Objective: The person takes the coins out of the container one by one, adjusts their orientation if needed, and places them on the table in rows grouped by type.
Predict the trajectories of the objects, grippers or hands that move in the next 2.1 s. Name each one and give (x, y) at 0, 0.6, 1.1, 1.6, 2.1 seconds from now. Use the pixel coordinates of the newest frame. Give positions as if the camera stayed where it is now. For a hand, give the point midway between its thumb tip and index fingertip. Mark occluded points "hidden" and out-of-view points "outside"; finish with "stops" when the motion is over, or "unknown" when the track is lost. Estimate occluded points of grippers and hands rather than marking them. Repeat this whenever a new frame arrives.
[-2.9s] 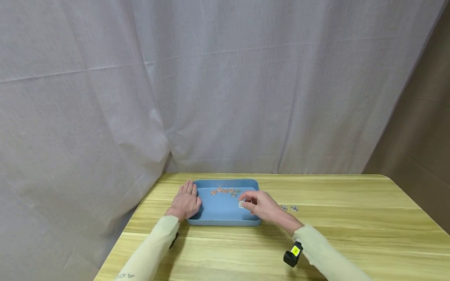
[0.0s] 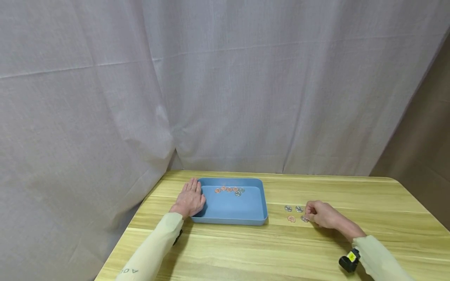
blue patterned coin: (304, 219) (310, 214) stops
right hand: (313, 216) (320, 212) (321, 209) (307, 198) (286, 188)

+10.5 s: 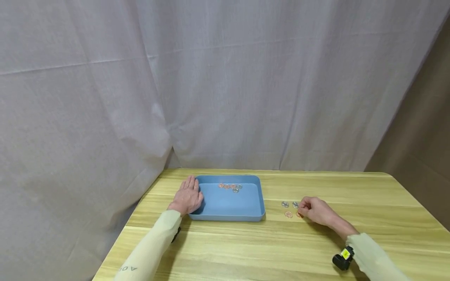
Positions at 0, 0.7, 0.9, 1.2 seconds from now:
right hand: (306, 210) (295, 196) (289, 193) (278, 189)

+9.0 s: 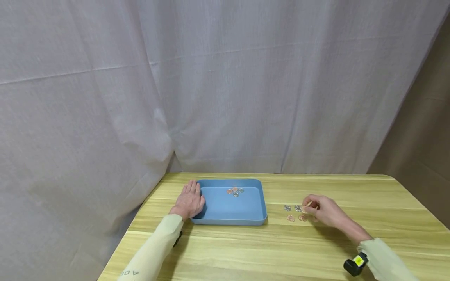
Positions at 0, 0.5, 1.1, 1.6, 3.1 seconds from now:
pink patterned coin: (304, 209) (313, 216) (315, 218) (315, 219) hidden
right hand: (310, 208) (317, 215) (320, 216) (321, 216) (272, 188)

